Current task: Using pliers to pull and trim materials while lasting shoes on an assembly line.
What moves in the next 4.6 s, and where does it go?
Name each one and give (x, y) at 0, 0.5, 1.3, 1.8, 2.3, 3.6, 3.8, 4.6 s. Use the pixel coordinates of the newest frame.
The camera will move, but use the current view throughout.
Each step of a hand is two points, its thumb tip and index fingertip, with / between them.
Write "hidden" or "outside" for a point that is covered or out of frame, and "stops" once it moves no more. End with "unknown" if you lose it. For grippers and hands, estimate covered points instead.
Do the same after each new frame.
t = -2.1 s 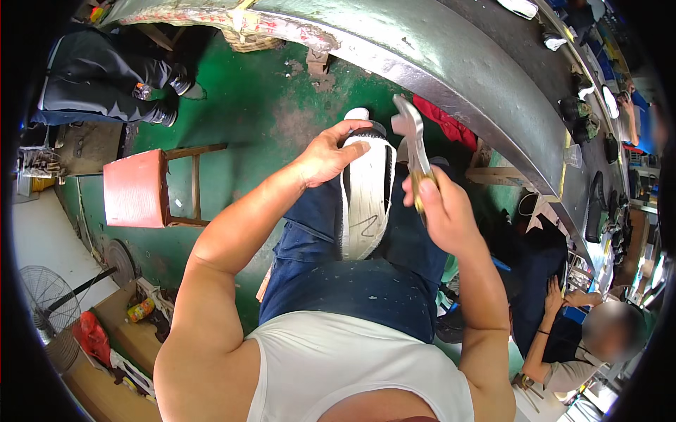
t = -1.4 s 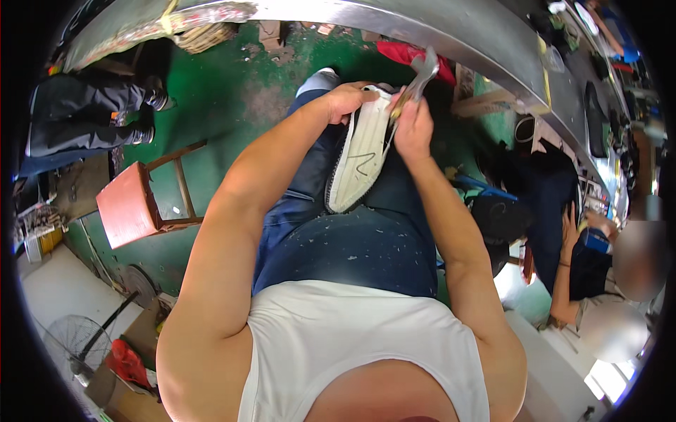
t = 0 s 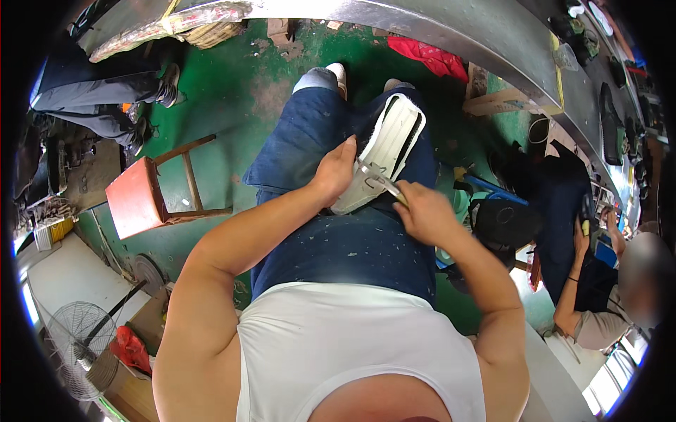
metal lasting pliers: (382, 181) (414, 152) (413, 138) (444, 175) (416, 169) (404, 153) (415, 155) (418, 130)
black shoe on green last: (380, 153) (385, 153) (382, 152) (396, 128) (380, 152) (385, 149) (383, 153) (382, 156)
left hand: (349, 140)/(357, 140) (374, 159)/(385, 131) (362, 169)/(346, 139) (357, 152)/(402, 86) (368, 118)/(383, 137) (385, 137)/(393, 105) (383, 137)/(395, 116) (391, 141)/(383, 110)
right hand: (400, 207)/(404, 191) (424, 176)/(428, 159) (422, 163)/(421, 157) (429, 196)/(429, 185) (423, 201)/(424, 180) (395, 172)/(390, 174) (419, 174)/(405, 177) (425, 148)/(421, 161)

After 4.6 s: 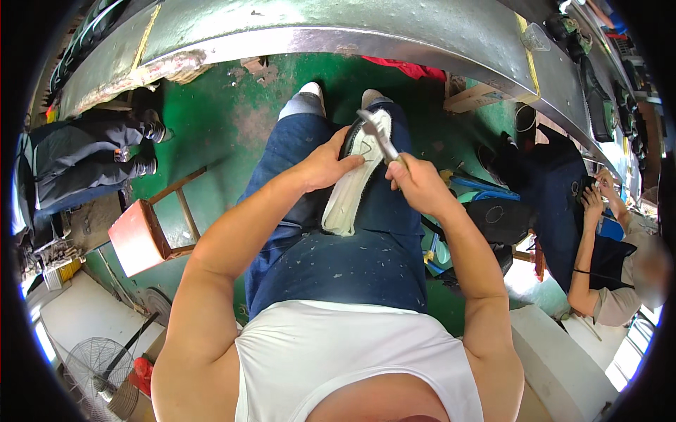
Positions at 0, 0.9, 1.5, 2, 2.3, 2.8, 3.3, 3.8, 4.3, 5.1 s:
metal lasting pliers: (384, 143) (359, 199) (367, 204) (382, 230) (394, 229) (410, 178) outside outside outside outside
black shoe on green last: (355, 174) (349, 173) (357, 167) (376, 169) (374, 168) (364, 168) outside outside outside outside
left hand: (361, 158)/(352, 127) (357, 155)/(355, 137) (362, 154)/(358, 130) (368, 190)/(353, 156) (361, 214)/(345, 165) (373, 146)/(372, 142) outside outside outside outside
right hand: (392, 162)/(393, 175) (374, 219)/(384, 207) (378, 220)/(387, 209) (393, 248)/(405, 240) (405, 244)/(412, 242) (414, 204)/(416, 205) outside outside outside outside

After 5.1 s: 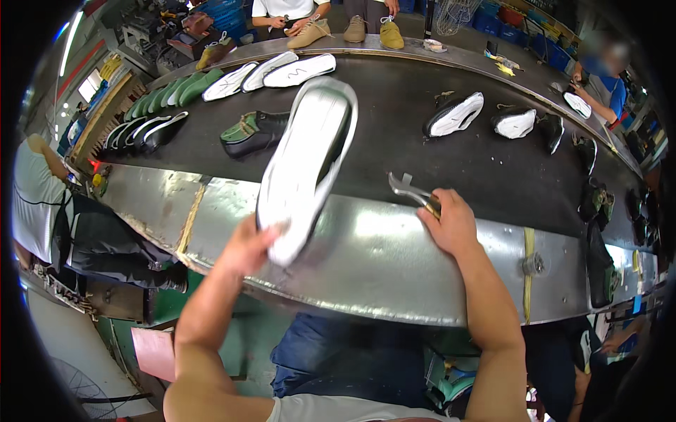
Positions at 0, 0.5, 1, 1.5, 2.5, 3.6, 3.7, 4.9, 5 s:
metal lasting pliers: (416, 194) (421, 340) (428, 397) (353, 412) (369, 421) (388, 372) (391, 378) (369, 399) (380, 388)
black shoe on green last: (306, 169) (351, 392) (346, 388) (323, 410) (323, 414) (356, 384) (361, 383) (368, 375) (369, 379)
left hand: (276, 229)/(288, 206) (334, 412)/(340, 378) (381, 381)/(388, 348) (326, 391)/(326, 363) (323, 401)/(324, 380) (332, 384)/(342, 367) (336, 390)/(355, 363) (342, 368)/(349, 360) (345, 373)/(351, 361)
right hand: (422, 212)/(435, 195) (417, 354)/(433, 336) (414, 411)/(412, 403) outside/(348, 417) outside/(371, 419) (359, 387)/(377, 375) (366, 390)/(380, 377) (378, 416)/(382, 401) (389, 405)/(394, 390)

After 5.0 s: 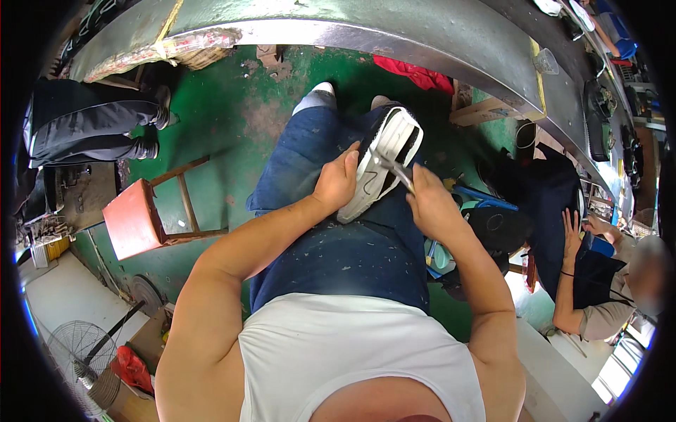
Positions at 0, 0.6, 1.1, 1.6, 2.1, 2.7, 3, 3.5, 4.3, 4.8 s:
metal lasting pliers: (397, 171) (417, 133) (402, 145) (384, 178) (436, 177) (406, 167) (392, 169) (412, 169) (393, 191) (396, 202)
black shoe on green last: (380, 164) (376, 160) (377, 162) (381, 164) (400, 149) (375, 171) (371, 168) (376, 169) stops
left hand: (353, 153)/(356, 146) (371, 166)/(382, 139) (356, 171)/(345, 150) (359, 204)/(353, 152) (427, 132)/(412, 89) (365, 139)/(372, 136) (373, 138)/(371, 133) (390, 142)/(379, 134) (392, 149)/(379, 137) (380, 179)/(365, 136)
right hand: (409, 197)/(414, 172) (419, 163)/(421, 157) (405, 161)/(411, 158) (391, 194)/(394, 191) (421, 195)/(418, 187) (415, 187)/(423, 179) (388, 191)/(392, 191) (421, 190)/(409, 192) (408, 210)/(414, 202) (406, 225)/(409, 226)

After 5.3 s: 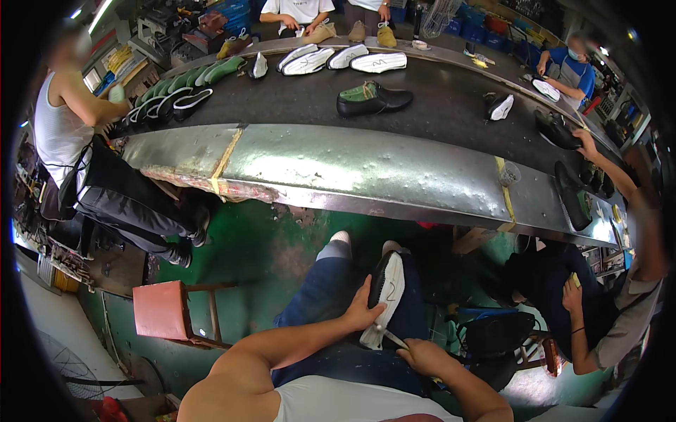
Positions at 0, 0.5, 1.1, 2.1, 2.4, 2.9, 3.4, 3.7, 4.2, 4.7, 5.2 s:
metal lasting pliers: (393, 338) (392, 335) (402, 313) (392, 340) stops
black shoe on green last: (373, 100) (373, 100) (373, 100) (373, 100) (373, 100) (373, 100) (373, 100) (373, 100) (373, 100) (373, 100) (409, 101)
black shoe on green last: (382, 299) (383, 299) (376, 296) (354, 232) (357, 227) (356, 229) (360, 228) (398, 221) (466, 114) stops
left hand: (384, 307)/(366, 275) (372, 328)/(361, 294) (379, 280)/(363, 273) (324, 224)/(364, 226) (325, 214)/(367, 213) (326, 213)/(367, 212) (327, 220)/(368, 217) (350, 211)/(352, 220) (322, 170)/(313, 159) (324, 180)/(313, 160) (318, 183)/(308, 162)
right hand: (399, 352)/(406, 350) (406, 346)/(409, 358) (411, 324)/(402, 333) (397, 343)/(404, 329) (389, 308)/(393, 292) (363, 282)/(356, 274) (355, 287)/(378, 244) (428, 245)/(421, 216) (447, 147)/(462, 135) (418, 97)/(417, 86) (407, 102)/(419, 101)

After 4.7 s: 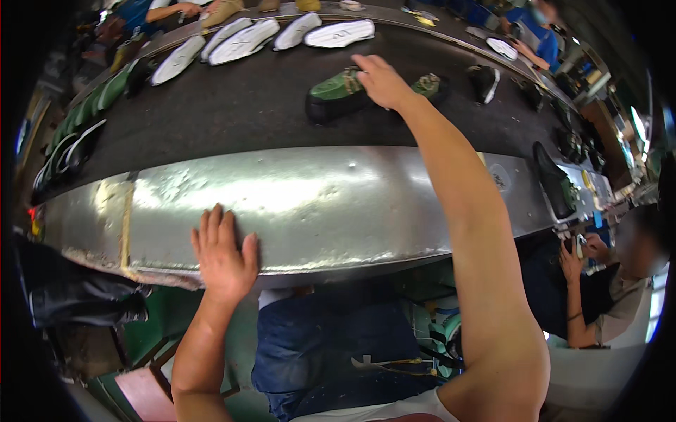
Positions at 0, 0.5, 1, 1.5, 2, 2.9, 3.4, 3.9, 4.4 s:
black shoe on green last: (343, 95) (339, 102) (366, 101) stops
black shoe with S-marked white insole: (177, 60) (177, 60) (177, 60) (177, 60) (200, 58) (329, 377) (349, 379) stops
left hand: (247, 239)/(224, 214) (240, 247)/(219, 220) (264, 248)/(238, 219) (176, 78)/(159, 90) (192, 68)/(190, 76) (307, 404)/(294, 352) (350, 344)/(346, 338) (355, 346)/(350, 333) (363, 340)/(352, 336)
right hand: (354, 78)/(352, 62) (339, 87)/(355, 81) (290, 139)/(286, 119) (290, 149)/(292, 137) (278, 157)/(282, 147) (352, 353)/(355, 317) (391, 341)/(386, 324) (394, 336)/(386, 326) (391, 328)/(390, 325)

